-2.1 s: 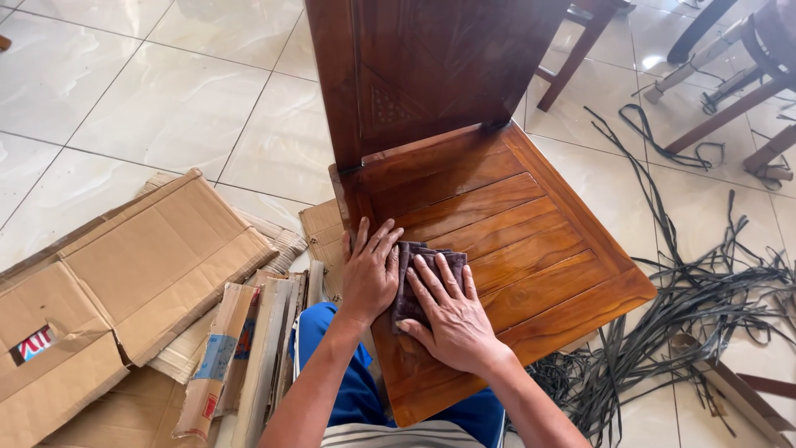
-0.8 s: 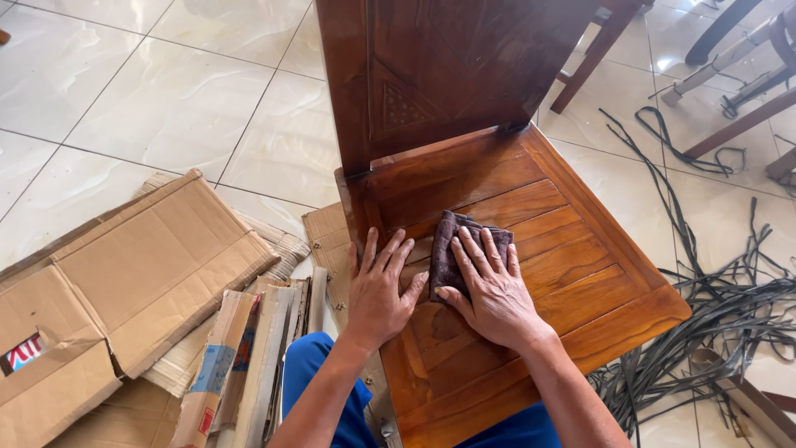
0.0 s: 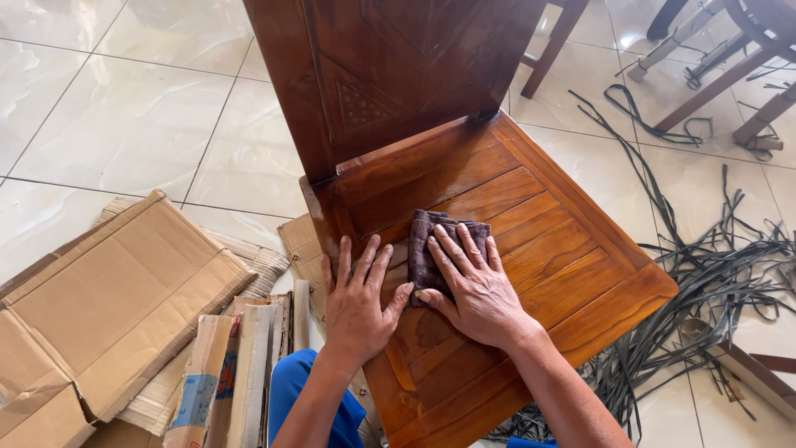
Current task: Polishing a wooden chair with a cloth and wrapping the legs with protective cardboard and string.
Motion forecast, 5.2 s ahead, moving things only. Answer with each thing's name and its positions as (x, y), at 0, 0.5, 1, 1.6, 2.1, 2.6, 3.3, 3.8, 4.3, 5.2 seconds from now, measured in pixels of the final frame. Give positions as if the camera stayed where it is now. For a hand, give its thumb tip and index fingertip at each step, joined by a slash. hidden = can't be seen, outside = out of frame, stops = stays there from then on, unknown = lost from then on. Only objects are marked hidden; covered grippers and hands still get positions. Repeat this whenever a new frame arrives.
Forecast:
dark purple-brown cloth: (444, 254) (438, 310) (421, 405) (568, 302) (571, 312) (503, 328) (404, 447) outside outside outside
left hand: (409, 286)/(390, 248) (407, 295)/(391, 260) (408, 409)/(396, 361) (399, 405)/(380, 359) (395, 409)/(381, 364) (387, 404)/(375, 368) (366, 446)/(356, 388) outside outside outside/(455, 438)
right hand: (422, 295)/(430, 239) (418, 362)/(422, 294) outside/(400, 397) (545, 325)/(564, 279) (549, 332)/(568, 289) (464, 365)/(495, 303) outside/(389, 445) outside outside outside

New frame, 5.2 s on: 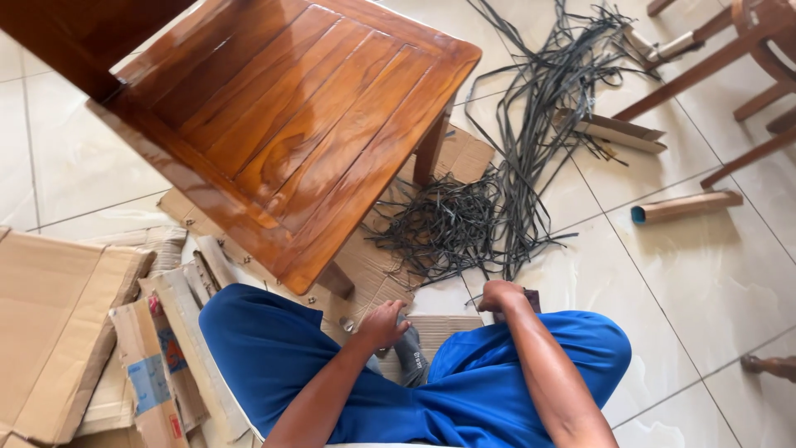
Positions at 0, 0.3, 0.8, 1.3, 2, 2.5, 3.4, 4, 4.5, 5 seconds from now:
pale folded cardboard strip: (219, 264) (219, 264) (219, 264) (219, 264) (236, 286) (234, 288) (202, 304) (194, 328) (125, 392) (131, 388)
curled tan cardboard strip with printed inside: hidden hidden hidden hidden hidden hidden hidden hidden (228, 326) (182, 373)
left hand: (406, 323)/(405, 306) (398, 323)/(395, 303) (347, 302)/(329, 289) (341, 301)/(305, 277) (288, 307)/(269, 305) (279, 321)/(261, 315) (252, 323)/(241, 313) (242, 337)/(229, 324) (198, 376)/(172, 382) (225, 371)/(196, 373)
right hand: (481, 309)/(490, 301) (428, 284)/(430, 275) (366, 227)/(363, 207) (371, 227)/(352, 216) (353, 211)/(353, 188) (361, 228)/(355, 230) (297, 321)/(300, 313) (253, 331)/(249, 319) (251, 335)/(256, 334) (247, 341)/(243, 336)

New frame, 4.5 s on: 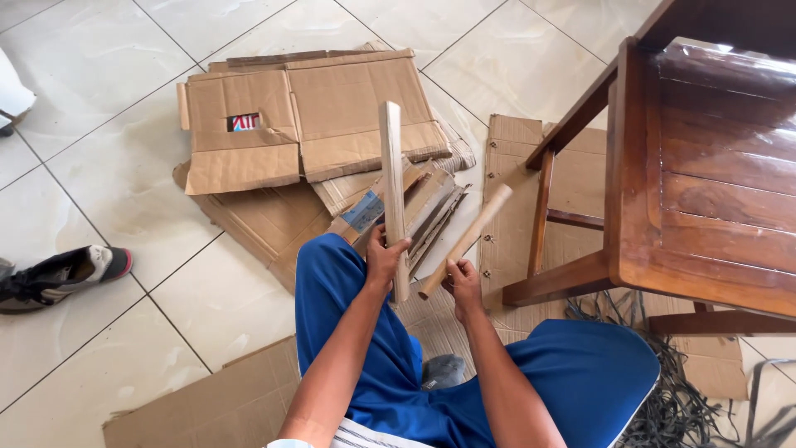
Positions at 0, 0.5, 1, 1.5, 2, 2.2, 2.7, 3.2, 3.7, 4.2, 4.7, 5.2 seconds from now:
pale folded cardboard strip: (394, 202) (422, 205) (550, 265) (591, 298) (603, 292) stops
curled tan cardboard strip with printed inside: (465, 241) (429, 232) stops
short black string: hidden hidden hidden hidden hidden hidden hidden hidden (573, 348) (525, 324) (533, 297) (549, 306)
left hand: (409, 241)/(393, 226) (436, 260)/(421, 240) (500, 310)/(503, 282) (551, 308)/(543, 286) (561, 300)/(565, 270) (556, 305)/(557, 269) (517, 313)/(516, 299) (522, 342)/(524, 335) (523, 339)/(526, 332) (525, 312)/(521, 315) (519, 271)/(520, 272) (529, 274)/(528, 277)
right hand: (447, 261)/(450, 264) (449, 261)/(446, 255) (505, 306)/(515, 287) (552, 319)/(567, 310) (564, 314)/(580, 305) (566, 315)/(589, 304) (555, 323)/(575, 311) (570, 355)/(578, 354) (582, 350)/(582, 345) (526, 326)/(531, 317) (549, 321)/(549, 323) (576, 338)/(576, 343)

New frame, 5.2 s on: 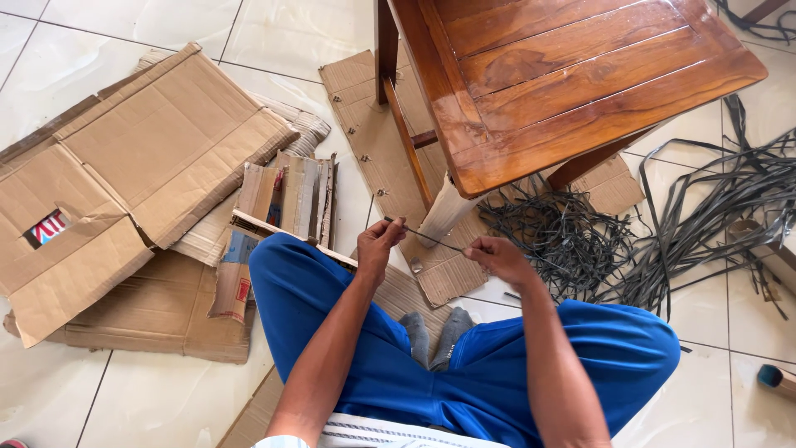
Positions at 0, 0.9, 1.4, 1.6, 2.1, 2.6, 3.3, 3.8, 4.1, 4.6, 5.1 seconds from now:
pale folded cardboard strip: (446, 212) (442, 211) (439, 206) (436, 211) (432, 208) (445, 210) (451, 211) (444, 233) (445, 234) (456, 233) (455, 223)
short black string: (432, 239) (464, 201) (446, 208) (443, 208) (427, 211) (443, 206) (440, 204) (409, 172) (409, 188) (423, 207) (436, 207)
left hand: (401, 220)/(403, 222) (451, 218)/(423, 182) (445, 217)/(424, 175) (444, 217)/(424, 178) (436, 216)/(415, 183) (439, 219)/(428, 176) (455, 217)/(442, 183) (421, 184)/(429, 170) (419, 190)/(414, 181) (432, 206)/(428, 199) (442, 213)/(433, 213)
right hand: (465, 253)/(469, 257) (478, 206)/(471, 196) (445, 211)/(454, 193) (443, 210)/(455, 186) (445, 208)/(456, 185) (442, 210)/(456, 188) (436, 211)/(458, 205) (429, 211)/(456, 210) (431, 213)/(460, 214) (437, 208)/(464, 196) (469, 202)/(465, 194)

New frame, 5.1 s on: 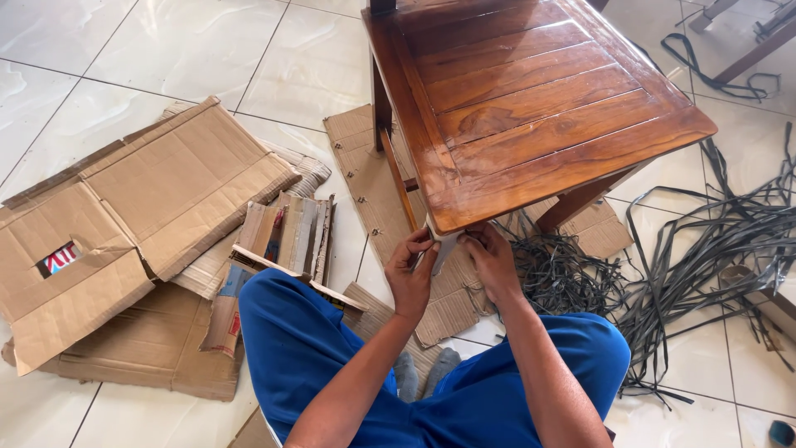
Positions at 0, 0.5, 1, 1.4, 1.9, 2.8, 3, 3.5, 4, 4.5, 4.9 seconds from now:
left hand: (439, 246)/(431, 246) (444, 240)/(434, 242) (436, 247)/(432, 245) (429, 258)/(426, 254) (443, 273)/(446, 267) (433, 249)/(431, 254) (432, 251)/(432, 256) (424, 244)/(428, 250) (412, 234)/(431, 244) (437, 239)/(439, 241) (437, 240)/(437, 241)
right hand: (465, 236)/(462, 229) (473, 233)/(472, 240) (453, 248)/(451, 252) (445, 247)/(446, 248) (444, 247)/(446, 251) (441, 255)/(443, 256) (444, 259)/(446, 253) (445, 250)/(435, 244) (443, 251)/(441, 251) (448, 249)/(444, 248) (449, 244)/(443, 240)

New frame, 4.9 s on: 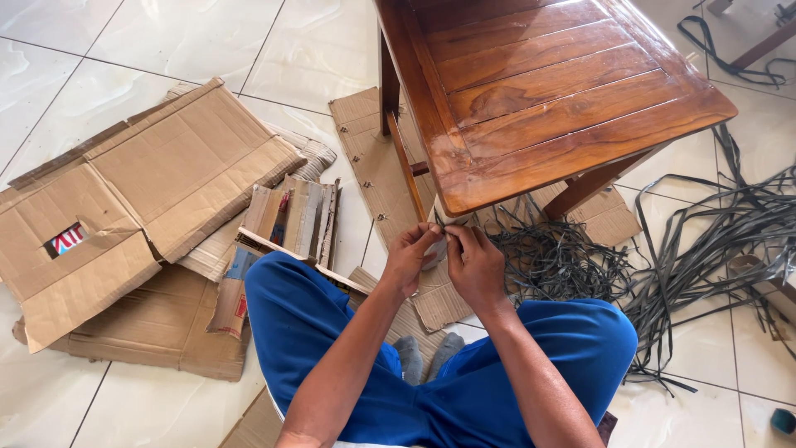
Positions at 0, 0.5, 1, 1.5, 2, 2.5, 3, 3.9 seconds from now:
right hand: (452, 233)/(446, 229) (451, 237)/(443, 235) (461, 237)/(459, 234) (469, 231)/(466, 228) (458, 239)/(461, 235) (443, 234)/(441, 227) (442, 234)/(436, 226) (444, 235)/(441, 232)

